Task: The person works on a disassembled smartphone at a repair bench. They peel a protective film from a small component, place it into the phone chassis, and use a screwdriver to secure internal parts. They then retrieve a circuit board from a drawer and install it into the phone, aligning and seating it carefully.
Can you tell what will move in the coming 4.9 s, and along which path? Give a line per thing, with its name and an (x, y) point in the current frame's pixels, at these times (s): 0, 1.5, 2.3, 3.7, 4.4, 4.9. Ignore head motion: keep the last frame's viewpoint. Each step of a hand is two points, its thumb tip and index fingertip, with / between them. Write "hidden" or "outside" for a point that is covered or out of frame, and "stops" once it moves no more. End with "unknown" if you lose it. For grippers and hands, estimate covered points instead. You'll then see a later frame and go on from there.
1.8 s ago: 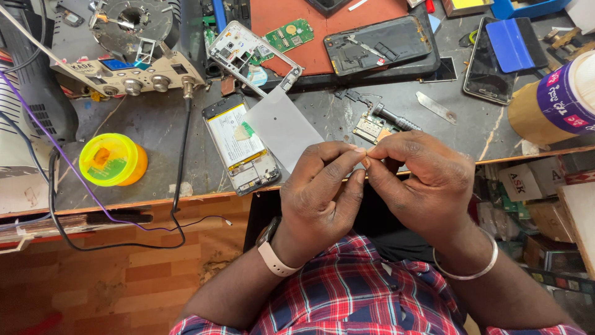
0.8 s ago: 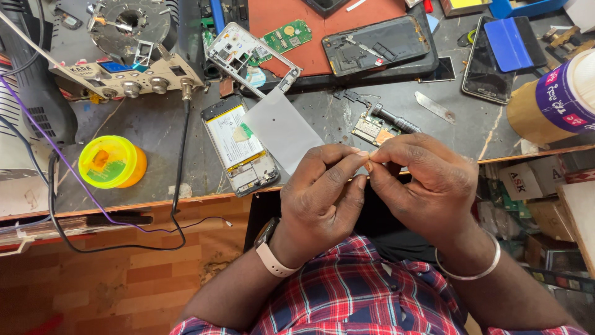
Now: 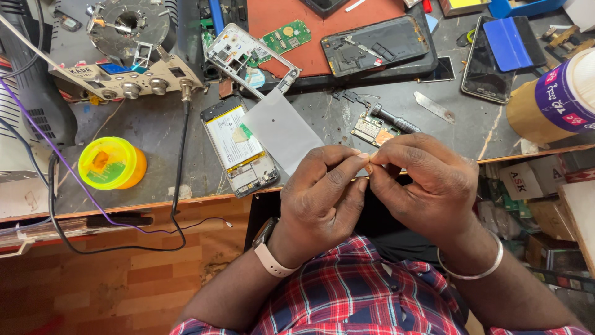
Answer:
small orange flex cable: (368, 167) (356, 172) hidden (363, 162) (294, 146) (306, 151)
left hand: (363, 178)/(366, 156) (351, 174)/(353, 158) (342, 163)/(343, 154) (342, 179)/(345, 161) (288, 152)/(288, 140) (306, 184)/(314, 158)
right hand: (372, 164)/(379, 155) (359, 166)/(374, 161) (359, 160)/(354, 153) (368, 169)/(359, 164) (389, 108)/(397, 106) (338, 162)/(329, 162)

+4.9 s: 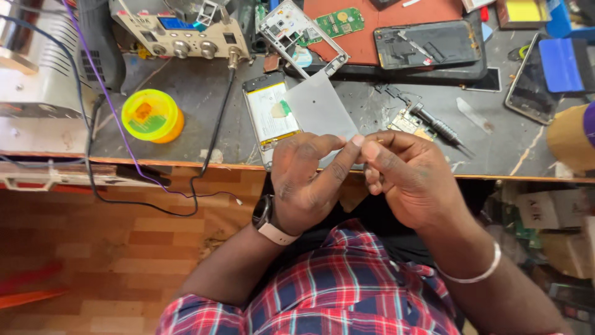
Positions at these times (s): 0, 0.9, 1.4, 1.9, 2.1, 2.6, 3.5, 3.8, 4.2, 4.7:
opened smartphone chassis with battery: (272, 114) (272, 114) (269, 120) (266, 122) (270, 125) (283, 145) (316, 161) stops
small orange flex cable: (347, 130) (357, 142) (358, 151) (359, 151) (358, 154) hidden hidden hidden (347, 191) (346, 191)
left hand: (342, 163)/(359, 136) (303, 158)/(248, 109) (283, 156)/(235, 122) (266, 141)/(214, 96) (262, 150)/(235, 102) (271, 188)/(274, 136) (307, 204)/(303, 162) (312, 199)/(304, 162) (314, 206)/(306, 162) (320, 204)/(305, 163)
right hand: (375, 148)/(364, 147) (362, 158)/(361, 148) (361, 162)/(361, 156) (364, 162)/(363, 157) (366, 163)/(362, 158) (342, 193)/(336, 195) (333, 210)/(334, 212) stops

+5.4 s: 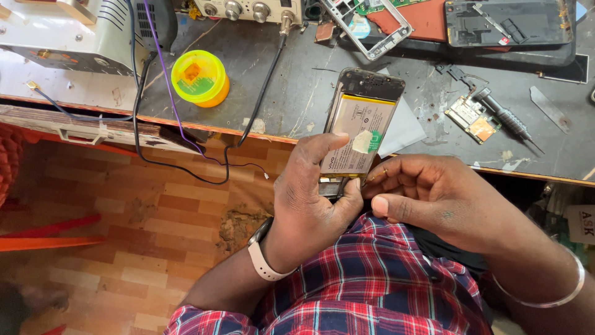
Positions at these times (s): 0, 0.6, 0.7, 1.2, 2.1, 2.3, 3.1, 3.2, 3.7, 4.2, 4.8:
opened smartphone chassis with battery: (358, 138) (350, 136) (348, 135) (356, 140) (354, 139) (354, 139) (355, 144) (351, 142) (357, 145) (345, 118) (363, 80)
small orange flex cable: (384, 173) (379, 164) (379, 163) (385, 166) (389, 167) (392, 162) (394, 167) (393, 166) (395, 168) (395, 139) (394, 100)
silver precision screwdriver: (506, 117) (506, 117) (506, 117) (506, 117) (506, 117) (506, 117) (506, 117) (506, 117) (506, 117) (506, 117) (553, 116)
left hand: (354, 181)/(338, 136) (356, 181)/(328, 126) (356, 181)/(328, 127) (359, 183)/(336, 129) (364, 188)/(337, 133) (362, 190)/(337, 137) (368, 195)/(349, 151) (366, 195)/(346, 148) (369, 197)/(350, 153) (350, 168)/(327, 111) (360, 122)/(350, 68)
right hand: (380, 204)/(365, 186) (370, 192)/(362, 179) (370, 190)/(364, 179) (376, 182)/(366, 172) (381, 184)/(374, 174) (388, 177)/(375, 169) (386, 183)/(375, 173) (387, 183)/(375, 172) (388, 182)/(376, 174) (495, 135)/(523, 108) (503, 126)/(523, 109)

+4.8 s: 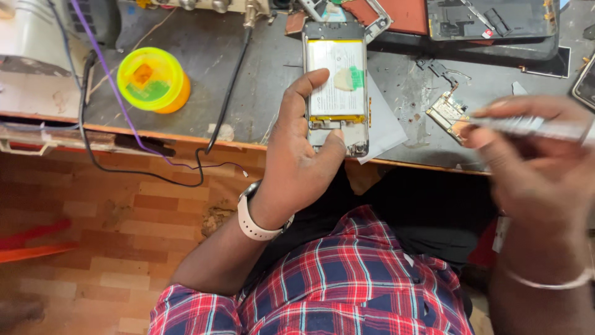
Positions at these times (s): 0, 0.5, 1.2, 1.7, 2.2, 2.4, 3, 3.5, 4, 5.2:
opened smartphone chassis with battery: (336, 90) (336, 65) (337, 67) (338, 67) (338, 69) (336, 68) (334, 69) (333, 68) (333, 70) (337, 74)
small orange flex cable: (370, 113) (366, 89) (368, 90) (368, 91) (368, 90) (366, 89) (366, 90) (364, 88) (365, 91) (371, 100)
silver precision screwdriver: (530, 127) (425, 137) (419, 139) (421, 140) (411, 145) (404, 150) (397, 154) (398, 149) (398, 153) (465, 108)
left hand: (335, 135)/(321, 77) (336, 116)/(319, 61) (338, 119)/(321, 62) (338, 119)/(321, 62) (337, 120)/(321, 64) (338, 119)/(320, 63) (336, 120)/(319, 62) (337, 117)/(319, 63) (335, 116)/(317, 64) (336, 123)/(320, 72)
right hand: (481, 135)/(501, 118) (386, 129)/(399, 110) (383, 132)/(395, 114) (384, 134)/(394, 116) (377, 134)/(390, 117) (374, 134)/(386, 119) (372, 134)/(381, 122) (372, 134)/(384, 119) (371, 138)/(382, 120) (433, 107)/(429, 100)

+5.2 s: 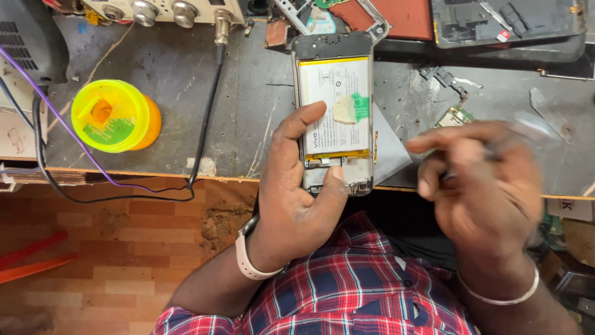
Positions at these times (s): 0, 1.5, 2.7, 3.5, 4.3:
opened smartphone chassis with battery: (335, 114) (352, 153) (365, 172) (347, 163) (354, 175)
silver precision screwdriver: (488, 154) (423, 186) (423, 185) (412, 187) (404, 195)
left hand: (336, 171)/(314, 115) (361, 233)/(340, 161) (365, 243)/(355, 181) (362, 241)/(348, 179) (386, 258)/(352, 187)
right hand: (450, 154)/(444, 141) (415, 218)/(401, 215) (409, 236)/(408, 223) (398, 220)/(395, 215) (391, 232)/(387, 227)

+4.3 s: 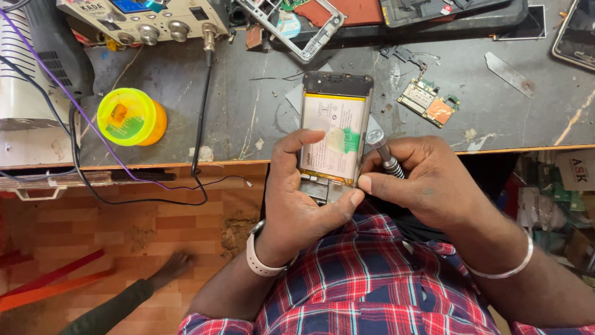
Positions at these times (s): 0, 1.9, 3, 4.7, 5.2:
opened smartphone chassis with battery: (333, 140) (228, 128) stops
silver precision screwdriver: (389, 160) hidden (471, 84) stops
folded banknotes: hidden (213, 259) outside hidden hidden
left hand: (356, 195)/(318, 135) (184, 292)/(213, 274) (340, 226)/(339, 210) (362, 222)/(363, 205) (246, 193)/(258, 198)
right hand: (367, 182)/(364, 179) (373, 180)/(375, 140) outside unknown

